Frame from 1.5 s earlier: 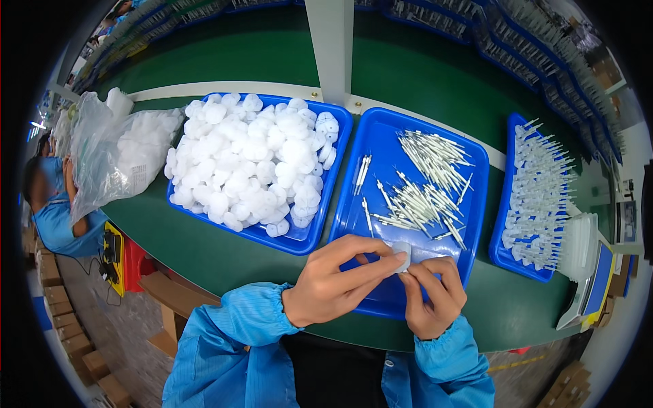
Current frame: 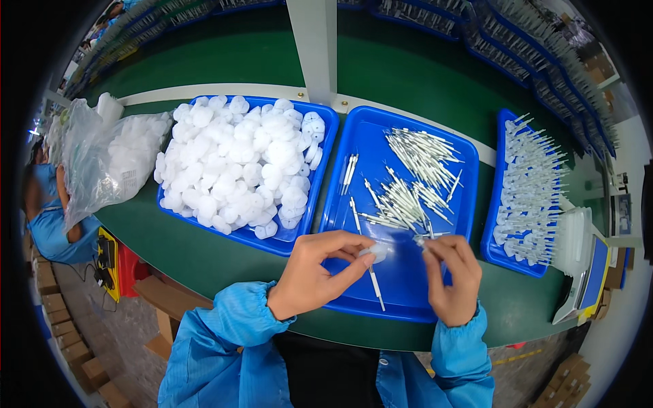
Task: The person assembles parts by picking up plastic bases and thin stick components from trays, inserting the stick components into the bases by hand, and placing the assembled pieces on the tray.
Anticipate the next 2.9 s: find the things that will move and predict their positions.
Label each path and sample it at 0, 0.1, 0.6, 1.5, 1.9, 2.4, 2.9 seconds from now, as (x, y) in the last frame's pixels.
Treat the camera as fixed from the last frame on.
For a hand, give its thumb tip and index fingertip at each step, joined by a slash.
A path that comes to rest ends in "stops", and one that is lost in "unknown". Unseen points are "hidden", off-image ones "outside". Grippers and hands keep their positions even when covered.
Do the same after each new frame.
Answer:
thin white stick component: (377, 289) (374, 283) (378, 279) (385, 276) (385, 270) (386, 281) (387, 283)
thin white stick component: (421, 243) (401, 255) (395, 257) stops
right hand: (430, 252)/(429, 238) (406, 266)/(405, 251) (399, 265)/(403, 252) stops

